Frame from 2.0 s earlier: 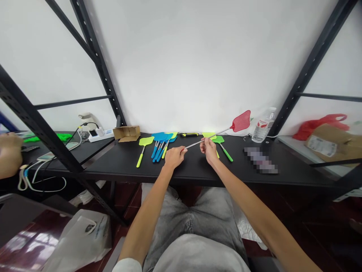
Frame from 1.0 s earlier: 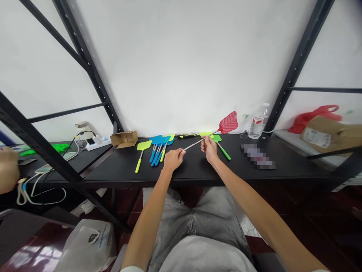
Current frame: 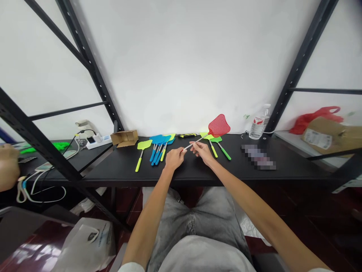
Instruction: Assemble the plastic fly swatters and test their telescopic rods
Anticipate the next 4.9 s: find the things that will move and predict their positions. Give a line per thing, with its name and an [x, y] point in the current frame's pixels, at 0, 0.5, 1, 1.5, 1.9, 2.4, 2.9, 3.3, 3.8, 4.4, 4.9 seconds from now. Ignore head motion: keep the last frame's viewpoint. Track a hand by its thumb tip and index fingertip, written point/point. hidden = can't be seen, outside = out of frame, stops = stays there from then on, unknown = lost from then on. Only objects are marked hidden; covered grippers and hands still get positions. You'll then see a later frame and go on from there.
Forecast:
red fly swatter: [204, 138] [205, 140] [196, 138] [198, 141] [195, 141] [189, 136] [199, 132] [207, 137] stops
yellow-green fly swatter: [142, 152] [142, 152] [142, 152] [142, 152] [142, 152] [142, 152] [142, 152] [142, 152] [142, 152] [143, 146] [145, 139]
left hand: [185, 150]/[184, 152] [185, 151]/[184, 153] [185, 149]/[184, 152] [185, 151]/[185, 154] [184, 151]/[184, 154] [183, 148]/[184, 146] [197, 138]/[197, 141] [206, 141]/[204, 142] [205, 144]/[203, 146] [152, 145]/[144, 148] [147, 143]/[141, 144]
right hand: [194, 142]/[190, 143] [205, 136]/[203, 139] [195, 142]/[192, 142] [208, 135]/[208, 138] [204, 137]/[205, 141] [187, 151]/[187, 155] [189, 155]/[191, 157] [188, 156]/[188, 154] [188, 155]/[188, 154] [187, 155]/[188, 157] [187, 155]/[188, 157]

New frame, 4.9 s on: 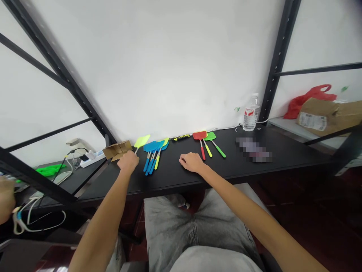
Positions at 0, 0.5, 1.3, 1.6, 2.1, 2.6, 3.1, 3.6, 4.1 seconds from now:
yellow-green fly swatter: [137, 150] [187, 146] [188, 147] [190, 148] [193, 144] [194, 143] [196, 143] [202, 140] [206, 136]
left hand: [139, 154]/[134, 156] [185, 152]/[185, 149] [178, 152]/[178, 153] [185, 154]/[184, 152] [178, 151]/[178, 152] [179, 153]/[179, 152] [182, 153]/[183, 153] stops
right hand: [181, 160]/[182, 162] [189, 143]/[187, 145] [191, 142]/[191, 143] [185, 148]/[184, 151] [196, 138]/[193, 142] [197, 139]/[194, 142] [185, 147]/[186, 150] [203, 135]/[200, 140] [182, 151]/[182, 152]

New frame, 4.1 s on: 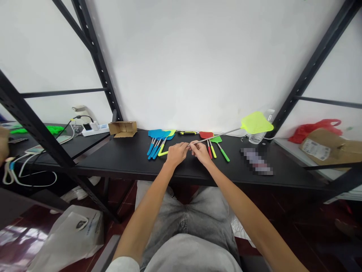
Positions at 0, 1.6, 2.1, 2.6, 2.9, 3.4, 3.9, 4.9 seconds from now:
yellow-green fly swatter: [218, 136] [225, 134] [228, 134] [232, 137] [228, 137] [213, 139] [209, 136] [208, 138]
left hand: [189, 147]/[188, 147] [188, 147]/[188, 146] [186, 147]/[186, 146] [183, 144]/[184, 144] [179, 144]/[179, 144] [172, 144]/[173, 143] [169, 144]/[169, 144] [168, 143]/[169, 143]
right hand: [191, 144]/[190, 145] [192, 143]/[190, 145] [207, 136]/[204, 143] [216, 135]/[210, 143] [217, 135]/[212, 142] [225, 135]/[220, 138] [239, 129]/[233, 133] [237, 130]/[231, 134]

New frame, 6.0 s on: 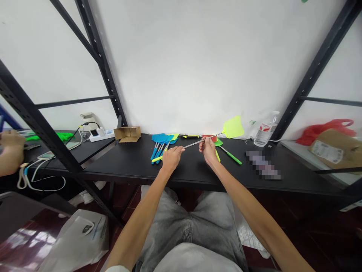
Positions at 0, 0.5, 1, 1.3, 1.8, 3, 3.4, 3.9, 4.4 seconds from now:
yellow-green fly swatter: [204, 140] [199, 140] [208, 143] [200, 143] [197, 144] [198, 140] [204, 140] [199, 137] [202, 139]
left hand: [183, 149]/[182, 149] [190, 148]/[189, 145] [190, 153]/[188, 153] [191, 151]/[190, 155] [191, 149]/[191, 155] [190, 148]/[191, 153] [191, 155]/[189, 155] [190, 153]/[189, 155] [193, 158]/[188, 164]
right hand: [207, 136]/[203, 140] [196, 140]/[193, 143] [218, 134]/[212, 140] [204, 138]/[200, 142] [198, 141]/[194, 145] [196, 143]/[192, 146] [202, 140]/[198, 142] [189, 149]/[187, 152] [195, 145]/[194, 151]

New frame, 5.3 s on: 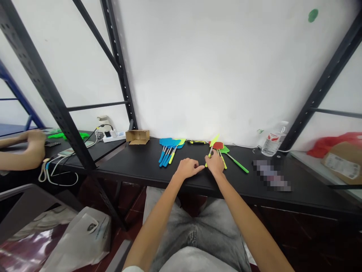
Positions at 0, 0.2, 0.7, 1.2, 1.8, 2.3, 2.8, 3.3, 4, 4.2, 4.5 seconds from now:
yellow-green fly swatter: [212, 150] [212, 150] [207, 154] [214, 154] [218, 154] stops
yellow-green fly swatter: [175, 150] [175, 150] [175, 150] [175, 150] [178, 151] [214, 147] [210, 150] [204, 152] stops
left hand: [204, 166]/[197, 170] [203, 166]/[197, 170] [202, 166]/[197, 170] [195, 161]/[193, 164] [174, 155]/[174, 155] [198, 157]/[197, 154] [199, 157]/[197, 156] [196, 157]/[196, 155] [194, 155]/[194, 156] [193, 154]/[194, 155] [190, 154]/[190, 154]
right hand: [208, 157]/[211, 151] [211, 155]/[214, 149] [217, 158]/[217, 154] [219, 159]/[219, 154] [215, 155]/[212, 152] [200, 153]/[197, 151] [201, 151]/[199, 155] [203, 150]/[200, 152] [204, 149]/[202, 151] [205, 148]/[203, 150] [211, 146]/[209, 149]

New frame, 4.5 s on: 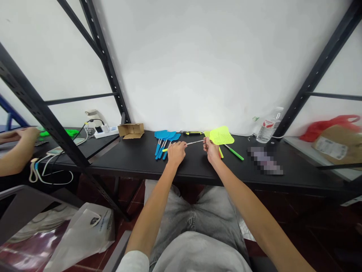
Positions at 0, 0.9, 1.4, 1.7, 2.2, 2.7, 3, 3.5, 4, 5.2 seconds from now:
yellow-green fly swatter: [202, 141] [202, 143] [203, 142] [209, 140] [206, 141] [209, 141] [209, 141] [209, 139] [211, 139] [217, 138]
right hand: [206, 136]/[204, 139] [207, 136]/[202, 141] [214, 134]/[207, 140] [199, 140]/[196, 146] [199, 140]/[195, 144] [204, 136]/[201, 143] [209, 135]/[205, 141] [200, 139]/[196, 143] [198, 140]/[196, 145] [196, 141]/[195, 146]

